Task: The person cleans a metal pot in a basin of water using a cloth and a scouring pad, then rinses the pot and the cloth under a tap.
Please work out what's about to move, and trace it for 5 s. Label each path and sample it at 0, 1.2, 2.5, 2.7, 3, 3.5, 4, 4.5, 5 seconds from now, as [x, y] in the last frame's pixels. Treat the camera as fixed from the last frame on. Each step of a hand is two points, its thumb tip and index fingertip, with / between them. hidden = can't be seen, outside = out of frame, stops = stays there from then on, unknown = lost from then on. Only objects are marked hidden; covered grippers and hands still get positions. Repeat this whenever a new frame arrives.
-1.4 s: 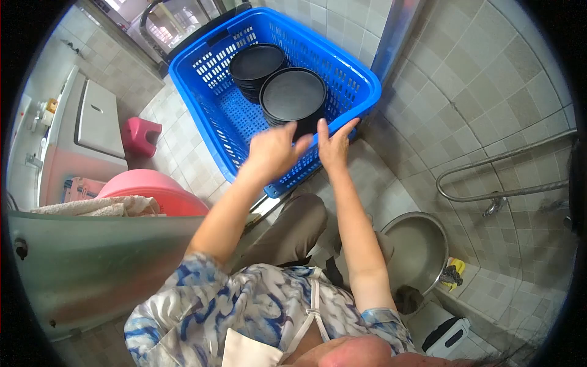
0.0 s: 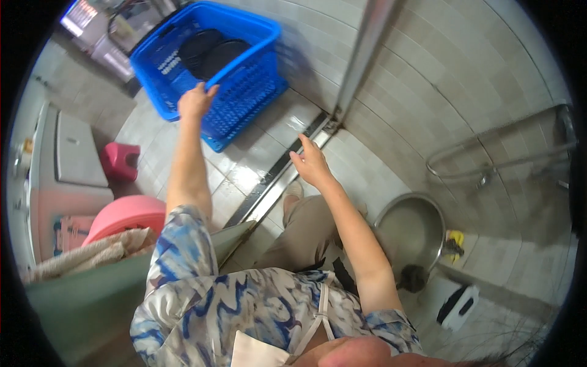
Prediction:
gray cloth: [413, 278] [413, 278] [414, 282] [421, 276] [450, 256] [406, 225] [398, 231] [418, 216] [412, 209]
left hand: [215, 85]/[201, 87] [403, 183]/[403, 171] [386, 196]/[381, 192] [376, 202]/[372, 198] [377, 204]/[374, 192] [381, 206]/[375, 203] [381, 203]/[373, 198] stops
right hand: [292, 154]/[301, 135] [427, 294]/[431, 291] [413, 285]/[420, 285] [420, 277]/[424, 277] [453, 266]/[454, 264] [397, 245]/[402, 236] [399, 237]/[399, 238] [429, 211]/[431, 213] [398, 196]/[399, 197]

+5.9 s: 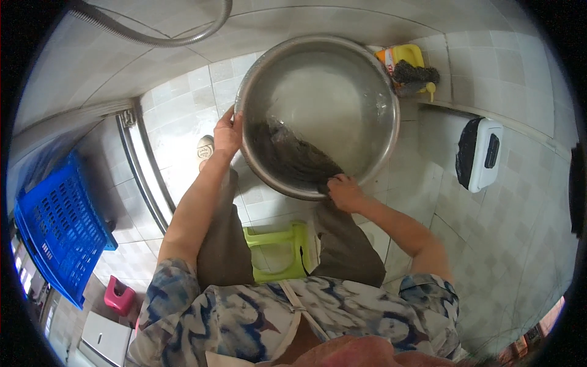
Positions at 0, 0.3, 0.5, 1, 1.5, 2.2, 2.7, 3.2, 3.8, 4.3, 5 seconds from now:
large steel basin: [317, 117] [318, 117] [315, 117] [318, 115] [313, 116] [302, 118] stops
gray cloth: [298, 160] [346, 153] [360, 129] [327, 72] [288, 99] [288, 99] [288, 99] [288, 99] [275, 129] [283, 133] [292, 125]
left hand: [241, 112]/[235, 105] [242, 112]/[237, 108] [240, 114]/[236, 109] [240, 113]/[234, 109] [227, 110]/[215, 105] [218, 109]/[207, 105] [222, 108]/[211, 107] [223, 95]/[211, 83] [261, 108]/[255, 114] [278, 113]/[292, 114] [299, 115]/[288, 111]
right hand: [333, 196]/[331, 190] [380, 160]/[377, 153] [379, 127]/[382, 124] [322, 76]/[319, 68] [331, 111]/[333, 98] [430, 86]/[421, 91] [427, 84]/[422, 89] [362, 92]/[355, 98] [287, 115]/[283, 110] [278, 104]/[282, 109] [302, 135]/[302, 127]

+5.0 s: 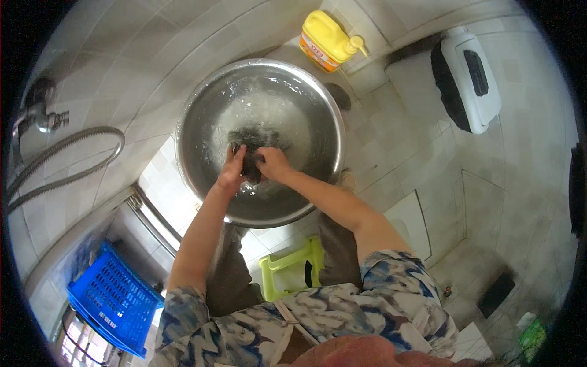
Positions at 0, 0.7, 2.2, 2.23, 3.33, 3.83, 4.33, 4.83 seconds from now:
gray cloth: [251, 154] [243, 149] [237, 158] [236, 158] [249, 163] [252, 160] [231, 165] [248, 156]
steel wool scourer: [318, 40] [318, 40] [335, 92] [333, 87] [309, 21] stops
gray and pink scouring sponge: [338, 96] [321, 92] [324, 94] [322, 90] [333, 29] stops
left hand: [243, 146]/[239, 145] [228, 151]/[220, 142] [220, 168]/[214, 162] [221, 167]/[216, 161] [221, 172]/[214, 161] [217, 165]/[205, 161] [202, 164]/[216, 156] [220, 167]/[220, 160]
right hand: [258, 161]/[255, 154] [331, 95]/[335, 84] [333, 101]/[340, 92] [336, 93]/[344, 84] [270, 111]/[267, 98] [256, 141]/[253, 131] [208, 196]/[219, 189] [267, 139]/[271, 132]

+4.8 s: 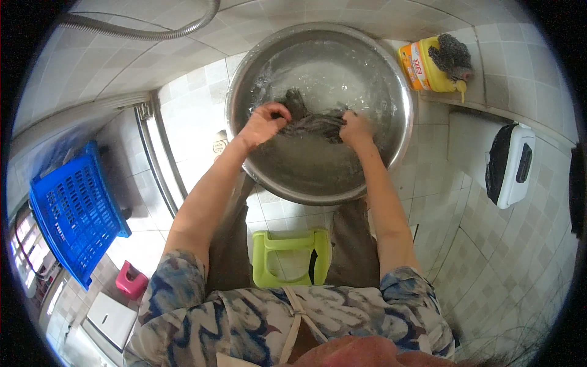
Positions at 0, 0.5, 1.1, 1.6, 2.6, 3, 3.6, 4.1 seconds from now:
gray cloth: [310, 122] [285, 114] [304, 115] [280, 79] [320, 164] [383, 126] [314, 58] [285, 87]
left hand: [289, 117]/[293, 111] [276, 99]/[295, 106] [278, 112]/[278, 100] [228, 101]/[242, 115] [250, 99]/[239, 107] [248, 100]/[237, 108] [250, 101]/[239, 106] [250, 106]/[238, 108]
right hand: [341, 118]/[346, 114] [275, 131]/[288, 137] [322, 105]/[324, 103] [272, 54]/[282, 54] [336, 214]/[344, 184] [408, 135]/[398, 125] [321, 66]/[321, 61] [294, 78]/[294, 76]

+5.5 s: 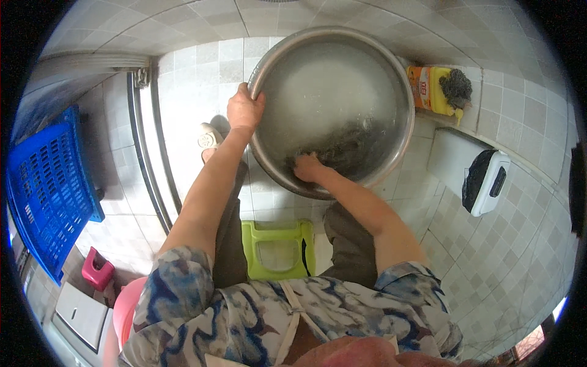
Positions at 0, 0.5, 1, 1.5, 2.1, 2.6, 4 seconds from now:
gray cloth: [334, 154] [291, 123] [326, 111] [297, 119] [317, 94] [301, 82] [354, 100]
left hand: [261, 93]/[247, 89] [262, 92]/[247, 88] [287, 88]/[286, 68] [282, 85]/[298, 98] [289, 92]/[278, 89] [273, 70]/[298, 77] [329, 99]/[342, 99]
right hand: [294, 167]/[300, 167] [278, 98]/[287, 93] [346, 87]/[350, 87] [289, 111]/[286, 111] [353, 102]/[363, 102] [277, 105]/[280, 107] [378, 102]/[364, 71]

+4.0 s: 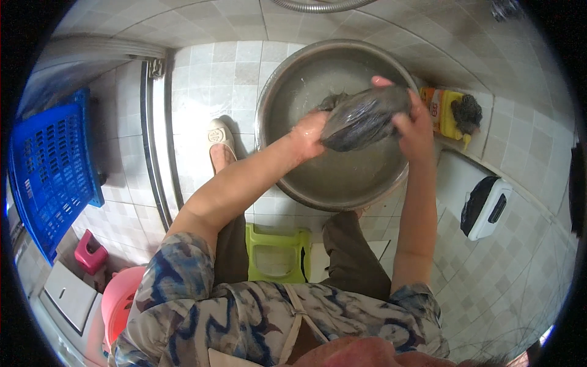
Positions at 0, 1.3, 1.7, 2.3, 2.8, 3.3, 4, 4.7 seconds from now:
large steel basin: [338, 125] [338, 125] [338, 125] [338, 125] [338, 125] [348, 120] [355, 175] [353, 203]
gray cloth: [364, 117] [339, 143] [339, 136] [178, 112] [177, 131] [268, 171] [340, 199] [365, 213]
left hand: [339, 114]/[351, 114] [332, 170]/[328, 155] [326, 159]/[329, 135] [171, 117]/[199, 106] [163, 141]/[187, 122] [266, 174]/[280, 149] [343, 209]/[339, 192] [383, 229]/[375, 211]
right hand: [387, 122]/[377, 90] [344, 119]/[347, 128] [357, 112]/[360, 113] [405, 142]/[406, 129] [377, 181]/[374, 181] [345, 181]/[340, 178] [369, 225]/[366, 223] [360, 191]/[365, 188]

